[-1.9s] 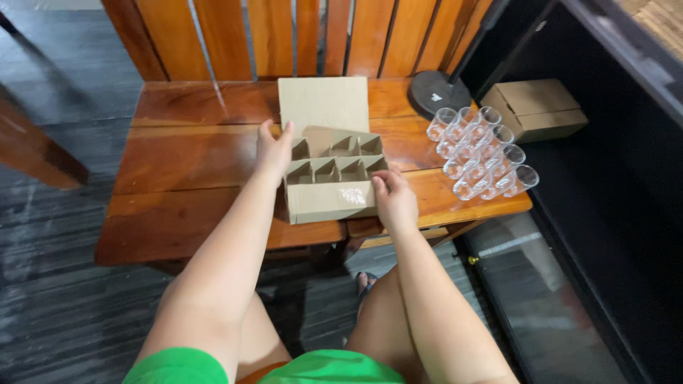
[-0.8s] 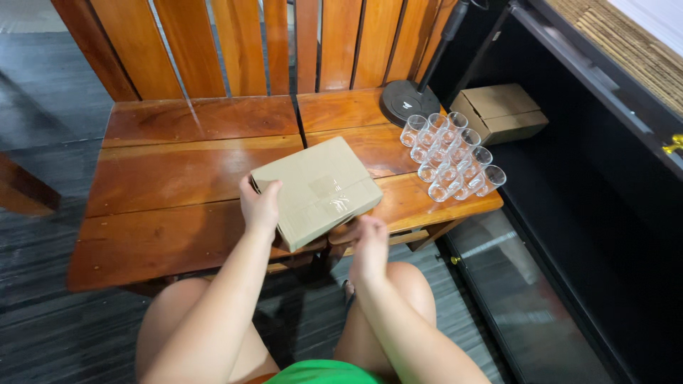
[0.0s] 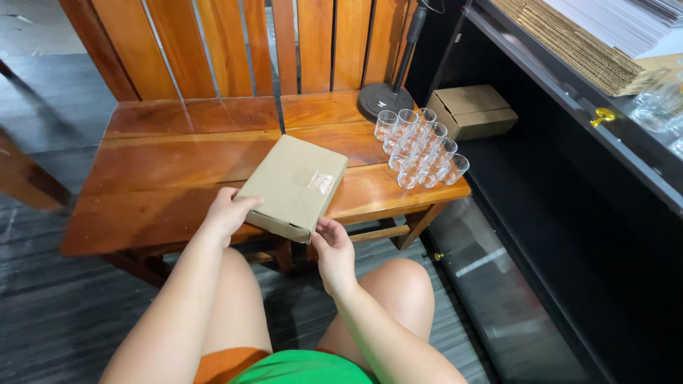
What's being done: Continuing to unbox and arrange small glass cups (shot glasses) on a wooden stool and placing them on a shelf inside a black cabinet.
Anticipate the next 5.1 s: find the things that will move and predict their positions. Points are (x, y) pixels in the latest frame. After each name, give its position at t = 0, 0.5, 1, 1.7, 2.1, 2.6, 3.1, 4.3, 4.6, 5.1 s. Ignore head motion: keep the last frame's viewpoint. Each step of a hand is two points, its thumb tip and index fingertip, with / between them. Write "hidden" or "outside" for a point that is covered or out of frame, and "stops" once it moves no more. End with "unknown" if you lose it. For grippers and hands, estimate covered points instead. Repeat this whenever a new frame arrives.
cardboard box with dividers: (292, 188) (319, 167) (392, 133) (441, 102) (468, 92) (478, 93) stops
left hand: (267, 200)/(244, 196) (291, 191)/(264, 185) (363, 160)/(337, 150) (408, 108)/(392, 98) (440, 92)/(428, 86) (450, 84)/(440, 76) (455, 85)/(440, 79) (363, 175)/(367, 164) (367, 187)/(365, 173) (361, 188)/(364, 183)
right hand: (306, 233)/(314, 218) (348, 235)/(366, 200) (415, 199)/(424, 189) (441, 159)/(458, 148) (465, 136)/(477, 127) (470, 128)/(481, 123) (472, 125)/(482, 126) (425, 251)/(426, 246) (409, 262)/(412, 256) (409, 275)/(412, 270)

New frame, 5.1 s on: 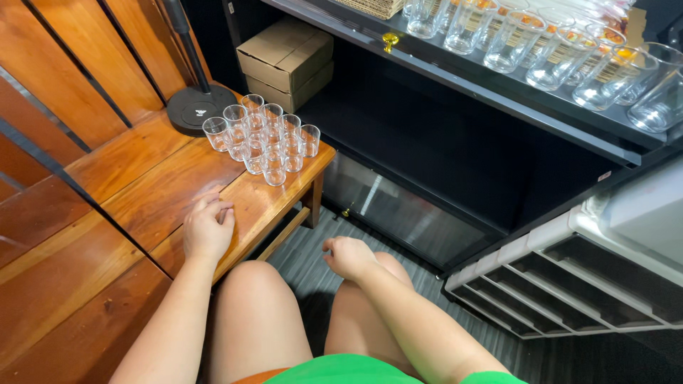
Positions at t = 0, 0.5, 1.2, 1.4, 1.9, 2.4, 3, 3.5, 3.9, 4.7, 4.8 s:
clear shot glass: (274, 170) (274, 170) (274, 170) (274, 170) (283, 177) (387, 183) (488, 206) (501, 206) (505, 199) stops
left hand: (230, 212)/(230, 206) (231, 210)/(230, 204) (253, 190)/(249, 180) (272, 185)/(258, 171) (282, 190)/(267, 177) (381, 195)/(374, 181) (485, 219)/(479, 201) (499, 220)/(491, 199) (504, 220)/(496, 197) (471, 211)/(465, 199) (457, 209)/(454, 198)
right hand: (327, 258)/(327, 251) (330, 261)/(330, 253) (301, 206)/(308, 190) (284, 196)/(298, 172) (281, 193)/(291, 176) (379, 202)/(396, 187) (481, 220)/(500, 214) (487, 220)/(511, 215) (486, 208)/(514, 206) (449, 206)/(482, 202) (430, 203)/(463, 198)

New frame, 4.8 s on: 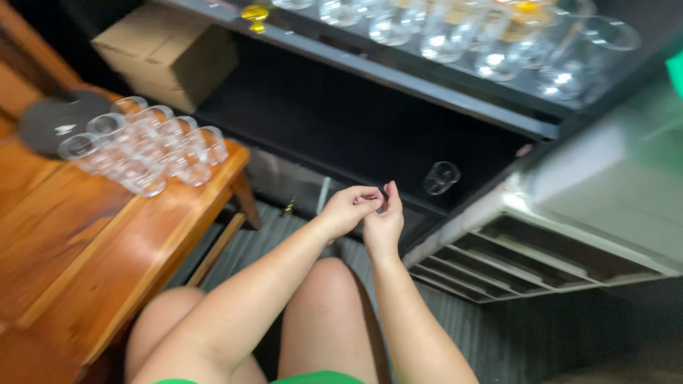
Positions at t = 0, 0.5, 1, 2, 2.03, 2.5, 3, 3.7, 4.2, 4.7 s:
clear shot glass: (190, 167) (190, 167) (190, 167) (190, 167) (190, 167) (190, 167) (190, 167) (190, 167) (190, 171) (241, 172)
left hand: (383, 203)/(382, 189) (279, 236)/(278, 227) (260, 252)/(260, 251) (256, 262)/(258, 257) (256, 262)/(258, 257) (252, 263)/(255, 257) (257, 245)/(253, 236) (196, 189)/(169, 172) (198, 188)/(173, 171) (245, 191)/(224, 168)
right hand: (356, 199)/(393, 186) (256, 236)/(261, 220) (254, 252)/(251, 251) (261, 261)/(263, 262) (261, 261)/(263, 262) (261, 259)/(261, 260) (249, 245)/(246, 233) (204, 186)/(223, 160) (195, 188)/(205, 164) (242, 184)/(258, 164)

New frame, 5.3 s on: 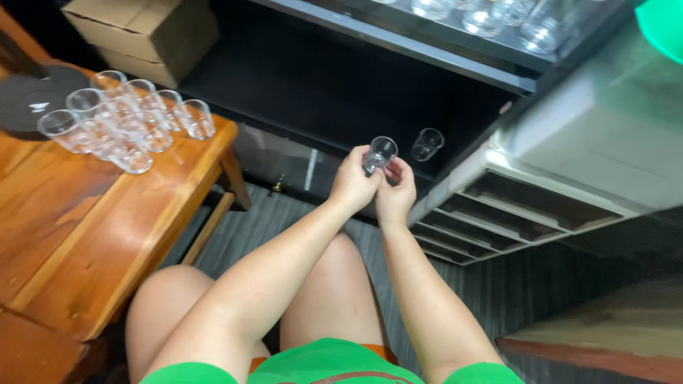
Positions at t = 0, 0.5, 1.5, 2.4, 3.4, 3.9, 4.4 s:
clear shot glass: (379, 155) (419, 161) (429, 154) stops
left hand: (380, 169)/(370, 149) (422, 178)/(409, 156) (434, 169)/(423, 146) (414, 176)/(403, 155) (264, 199)/(264, 188) (250, 208)/(251, 201) (253, 205)/(255, 201)
right hand: (377, 168)/(393, 156) (414, 176)/(430, 167) (410, 171)/(439, 162) (412, 179)/(439, 170) (270, 197)/(266, 188) (251, 204)/(251, 198) (257, 201)/(256, 194)

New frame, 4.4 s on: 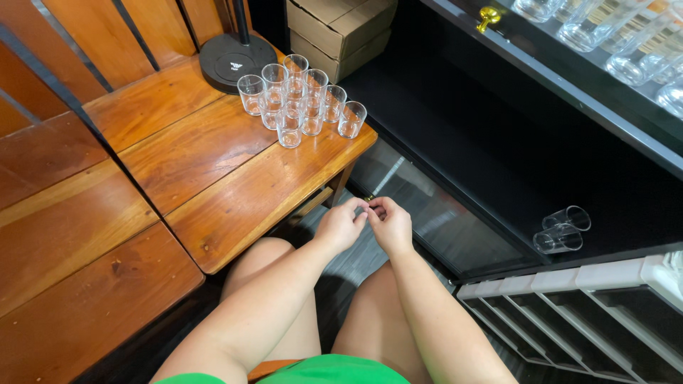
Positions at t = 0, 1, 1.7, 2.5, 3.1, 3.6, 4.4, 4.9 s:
clear shot glass: (352, 119) (352, 119) (352, 119) (362, 127) (472, 181) (521, 217) (530, 217) (538, 209)
left hand: (364, 215)/(366, 211) (363, 216)/(364, 211) (347, 138)/(338, 132) (360, 149)/(351, 122) (467, 201)/(468, 171) (513, 232)/(520, 206) (524, 229)/(524, 211) (538, 227)/(538, 205)
right hand: (367, 213)/(368, 206) (365, 213)/(369, 207) (360, 146)/(371, 135) (357, 139)/(373, 124) (467, 192)/(489, 184) (511, 226)/(536, 224) (509, 231)/(527, 227) (510, 224)/(541, 215)

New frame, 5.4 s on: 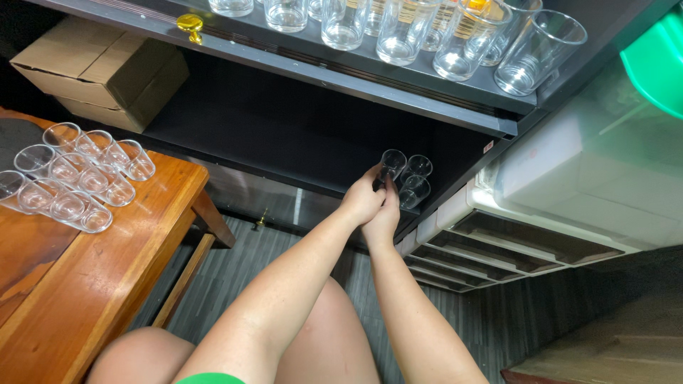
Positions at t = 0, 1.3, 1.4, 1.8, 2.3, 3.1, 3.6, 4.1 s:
left hand: (387, 188)/(382, 166) (256, 233)/(260, 212) (237, 241)/(239, 219) (142, 240)/(143, 228) (47, 237)/(31, 228) (77, 245)/(38, 228) (84, 245)/(38, 226) (84, 244)/(39, 227)
right hand: (375, 189)/(388, 170) (257, 223)/(258, 218) (236, 231)/(235, 228) (149, 243)/(145, 236) (85, 241)/(88, 207) (75, 246)/(85, 205) (77, 247)/(81, 213) (75, 247)/(76, 215)

